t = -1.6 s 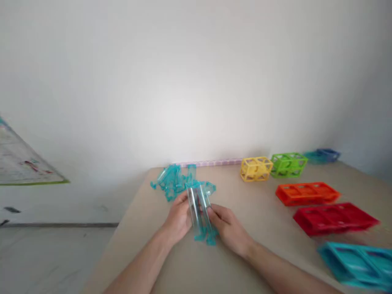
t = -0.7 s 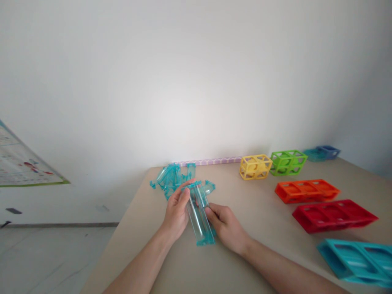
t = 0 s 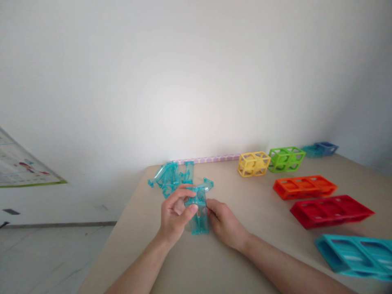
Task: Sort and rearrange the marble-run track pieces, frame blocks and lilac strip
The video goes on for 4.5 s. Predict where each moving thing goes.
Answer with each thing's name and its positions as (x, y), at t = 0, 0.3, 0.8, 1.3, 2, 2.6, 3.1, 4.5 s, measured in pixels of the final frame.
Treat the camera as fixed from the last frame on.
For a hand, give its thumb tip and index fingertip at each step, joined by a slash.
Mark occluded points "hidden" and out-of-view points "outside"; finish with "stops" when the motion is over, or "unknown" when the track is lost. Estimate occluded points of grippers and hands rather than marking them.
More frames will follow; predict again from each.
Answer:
clear teal straight half-tube: (197, 216) (197, 217) (196, 217) (196, 217) (223, 204) (244, 191) stops
clear teal straight half-tube: (201, 212) (201, 213) (200, 214) (199, 214) (223, 198) (244, 187) stops
clear teal S-shaped half-tube: hidden hidden hidden hidden (181, 196) (181, 196) (178, 199) (188, 214)
left hand: (195, 204)/(193, 195) (197, 207)/(196, 198) (194, 208)/(190, 200) (193, 207)/(190, 201) (211, 214)/(206, 189) (208, 209)/(208, 195) (192, 196)/(195, 190) unknown
right hand: (205, 208)/(207, 219) (206, 211)/(201, 218) (201, 235)/(194, 208) (200, 234)/(197, 213) (220, 213)/(204, 195) (234, 191)/(226, 184) (237, 191)/(227, 180) (205, 220)/(198, 209)

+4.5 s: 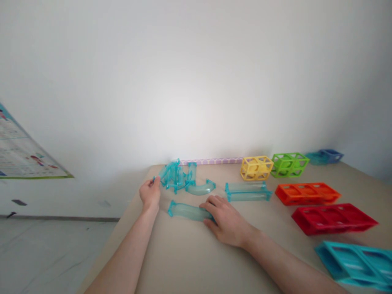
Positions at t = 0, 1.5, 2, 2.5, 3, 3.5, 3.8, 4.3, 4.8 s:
clear teal S-shaped half-tube: (192, 212) (209, 178) (218, 181) (208, 183) (207, 184) (201, 194) (200, 196) (200, 199) (199, 202)
clear teal S-shaped half-tube: hidden (205, 173) (203, 174) (195, 183) (191, 180) (193, 199) (192, 205) (190, 207) (191, 209)
right hand: (206, 220)/(200, 210) (217, 188)/(212, 189) (216, 192)/(213, 195) (211, 197)/(205, 205) (210, 198)/(203, 205) (208, 203)/(209, 217) (207, 205)/(211, 218) (206, 209)/(208, 223) (206, 200)/(204, 206)

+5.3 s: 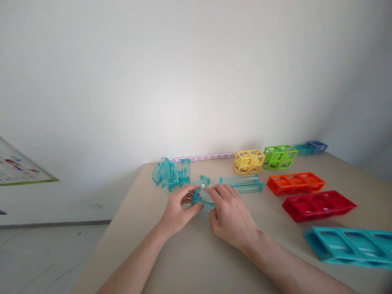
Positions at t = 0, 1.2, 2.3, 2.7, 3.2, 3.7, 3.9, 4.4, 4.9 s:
clear teal S-shaped half-tube: (216, 198) (251, 201) (247, 199) stops
clear teal S-shaped half-tube: (214, 204) (253, 210) stops
clear teal curved half-tube: (197, 183) (197, 183) (197, 183) (197, 183) hidden hidden hidden hidden (190, 195)
left hand: (202, 204)/(201, 187) (206, 214)/(212, 207) (183, 187)/(185, 177) (175, 182)/(174, 176) (166, 182)/(170, 177) unknown
right hand: (215, 209)/(204, 193) (219, 210)/(216, 206) (189, 218)/(183, 193) (182, 192)/(183, 179) (180, 193)/(182, 188) (179, 193)/(178, 176) (179, 193)/(174, 180) (177, 192)/(177, 176) (178, 191)/(175, 185)

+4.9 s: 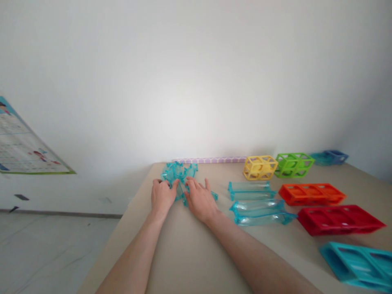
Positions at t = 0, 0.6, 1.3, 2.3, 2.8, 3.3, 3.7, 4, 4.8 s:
clear teal straight half-tube: (173, 185) (169, 180) (171, 176) (192, 206) (192, 212) (188, 210) (196, 214) (197, 217) (192, 222)
clear teal straight half-tube: (191, 176) (194, 175) (188, 186) (206, 209) (200, 213) (195, 206) (202, 212) (203, 214) (198, 217)
clear teal curved half-tube: (202, 197) (208, 201) stops
left hand: (176, 181)/(171, 185) (169, 178)/(171, 183) (171, 175)/(175, 177) (190, 182)/(199, 190) (194, 184)/(195, 181) (187, 178)/(187, 180) (192, 189)/(195, 180) (193, 190)/(199, 184) (179, 174)/(196, 180)
right hand: (188, 192)/(185, 186) (197, 187)/(190, 179) (194, 189)/(186, 186) (212, 235)/(206, 223) (208, 240)/(202, 226) (197, 228)/(200, 221) (214, 236)/(205, 219) (210, 234)/(204, 218) (206, 241)/(198, 226)

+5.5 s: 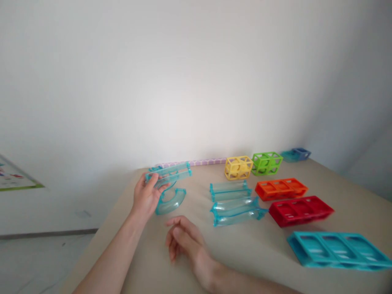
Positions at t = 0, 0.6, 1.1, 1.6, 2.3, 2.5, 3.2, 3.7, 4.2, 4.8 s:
clear teal straight half-tube: (170, 176) (203, 174) (207, 176) stops
clear teal straight half-tube: (169, 171) (202, 170) (207, 171) stops
clear teal curved half-tube: (172, 203) (172, 203) (172, 203) (173, 199) (175, 217) (171, 225) (168, 236) (175, 233) (181, 226) (183, 225)
clear teal curved half-tube: (171, 201) (171, 201) (171, 201) (172, 197) (173, 210) (173, 204) (174, 202) (168, 212) (172, 217) (165, 218)
left hand: (159, 173)/(156, 175) (196, 178)/(194, 176) (198, 177)/(200, 174) (180, 198)/(177, 194) (175, 191)/(179, 196) (169, 186)/(171, 195) (175, 209)/(174, 195) (178, 195)/(174, 197) (176, 207)/(179, 194) (176, 202)/(179, 198)
right hand: (176, 224)/(169, 225) (165, 241)/(156, 240) (165, 246)/(154, 242) (159, 248)/(158, 248) (174, 216)/(183, 200) (172, 218)/(175, 215) (175, 215)/(176, 223) (174, 212)/(176, 212) (181, 208)/(192, 210) (181, 210)/(183, 215)

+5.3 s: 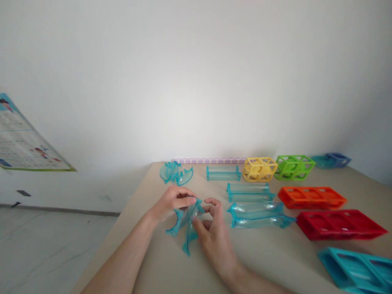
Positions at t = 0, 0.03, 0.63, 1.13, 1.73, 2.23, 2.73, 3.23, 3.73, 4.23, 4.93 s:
clear teal curved half-tube: (191, 226) (190, 226) (183, 225) (208, 212) (198, 211) (198, 211) (197, 205) (198, 211) (198, 206) (201, 203) (214, 197)
clear teal curved half-tube: (183, 216) (182, 216) (177, 199) (169, 186) (190, 209) (190, 209) (192, 202) (196, 205) (195, 203) (198, 199) (211, 192)
left hand: (197, 201)/(198, 202) (197, 200)/(197, 203) (185, 182)/(186, 184) (170, 173)/(171, 172) (192, 191)/(197, 188) (195, 194)/(196, 189) (192, 188)/(193, 188) (194, 194)/(194, 196) (187, 195)/(193, 184) (199, 207)/(204, 200) (211, 207)/(217, 193)
right hand: (196, 216)/(203, 203) (195, 219)/(201, 203) (194, 219)/(196, 229) (205, 207)/(201, 223) (197, 208)/(198, 221) (198, 208)/(199, 221) (196, 217)/(190, 233) (177, 249)/(183, 268) (178, 252)/(181, 271) (178, 257)/(187, 273) (179, 259)/(189, 270)

